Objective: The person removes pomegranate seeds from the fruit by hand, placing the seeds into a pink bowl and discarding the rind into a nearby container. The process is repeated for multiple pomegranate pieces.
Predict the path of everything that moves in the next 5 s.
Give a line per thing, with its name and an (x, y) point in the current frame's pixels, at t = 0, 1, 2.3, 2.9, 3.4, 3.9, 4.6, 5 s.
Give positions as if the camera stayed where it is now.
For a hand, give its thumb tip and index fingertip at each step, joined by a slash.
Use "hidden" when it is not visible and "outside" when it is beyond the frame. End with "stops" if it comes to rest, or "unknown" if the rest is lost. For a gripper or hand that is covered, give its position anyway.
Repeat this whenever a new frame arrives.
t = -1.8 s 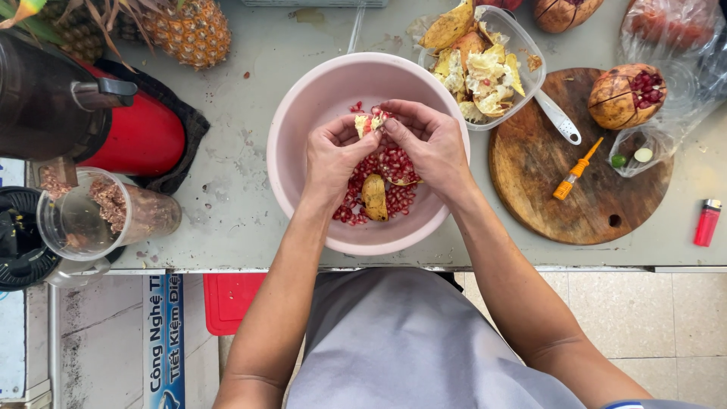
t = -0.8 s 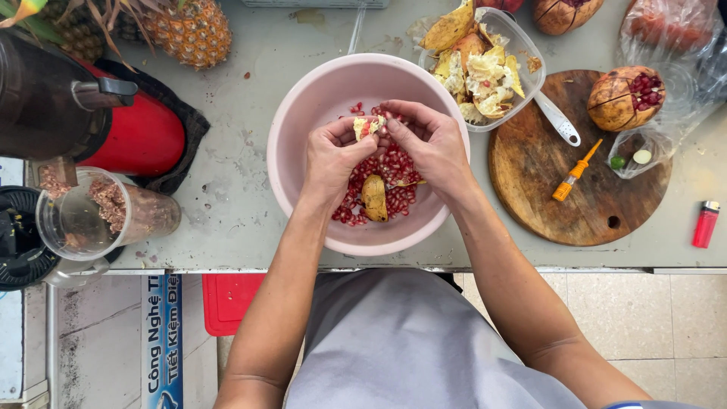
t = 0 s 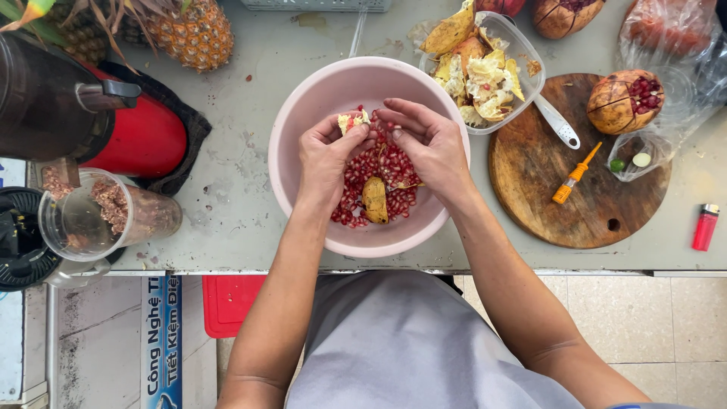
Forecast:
small pomegranate piece with pale pith: (353, 120) (382, 129) (372, 117) (369, 119) (369, 117) (369, 117) stops
left hand: (362, 126)/(363, 116) (378, 135)/(385, 113) (362, 123)/(368, 102) (355, 126)/(369, 109) (353, 124)/(366, 109) (353, 124)/(366, 109) (360, 126)/(370, 112) (364, 125)/(371, 108)
right hand: (397, 132)/(390, 102) (395, 118)/(391, 115) (396, 124)/(393, 106) (390, 124)/(381, 114) (386, 126)/(383, 112) (387, 124)/(382, 113) (378, 131)/(381, 121) (378, 129)/(384, 118)

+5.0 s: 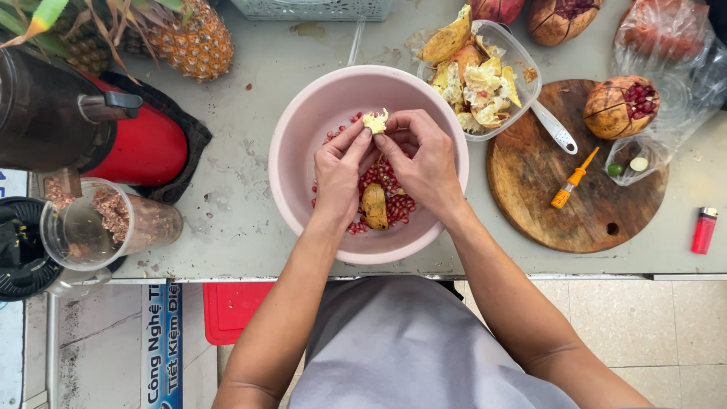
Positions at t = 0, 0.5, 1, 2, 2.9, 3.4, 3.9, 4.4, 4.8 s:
left hand: (365, 133)/(372, 116) (358, 130)/(365, 114) (352, 131)/(362, 116) (364, 136)/(375, 127) (369, 142)/(377, 126) (367, 141)/(377, 127) (366, 140)/(375, 127) (360, 139)/(369, 127) (367, 143)/(376, 134)
right hand: (379, 137)/(385, 126) (376, 142)/(379, 132) (390, 134)/(390, 127) (385, 134)/(389, 130) (391, 128)/(393, 119) (381, 135)/(381, 122) (381, 139)/(380, 125) (393, 130)/(387, 118) (383, 134)/(383, 126)

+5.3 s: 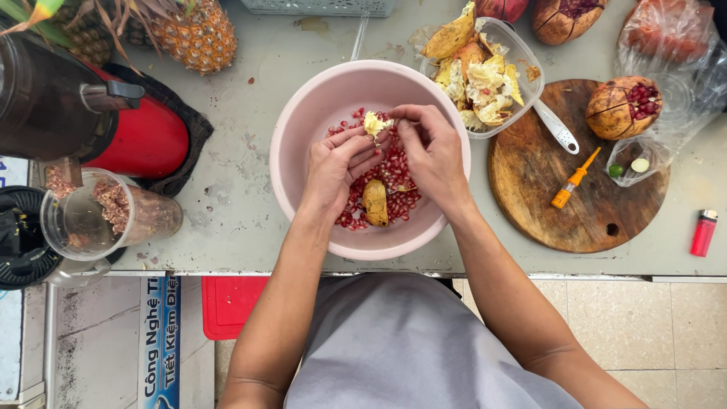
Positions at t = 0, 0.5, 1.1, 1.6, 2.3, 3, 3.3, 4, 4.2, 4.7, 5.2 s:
small pomegranate piece with pale pith: (376, 124) (396, 116) (510, 71) (519, 65) hidden hidden hidden hidden hidden hidden hidden
large pomegranate chunk with red seeds: (396, 173) (396, 173) (396, 173) (396, 173) (396, 173) (396, 173) (400, 187) (402, 184) (401, 187) (398, 196) (390, 145)
left hand: (364, 136)/(375, 125) (364, 123)/(391, 117) (477, 100)/(490, 79) (498, 85)/(505, 42) (388, 46)/(440, 46) (380, 153)/(387, 147) (371, 145)/(377, 137) (367, 140)/(382, 132) (358, 146)/(367, 141) (376, 151)/(367, 163) (372, 111)/(388, 126)
right hand: (403, 123)/(394, 115) (397, 139)/(396, 100) (512, 83)/(515, 66) (543, 80)/(543, 62) (467, 114)/(467, 93) (418, 161)/(418, 135) (415, 178)/(417, 158) (419, 168)/(418, 157) (413, 176)/(415, 155) (403, 215)/(399, 150) (390, 168)/(384, 119)

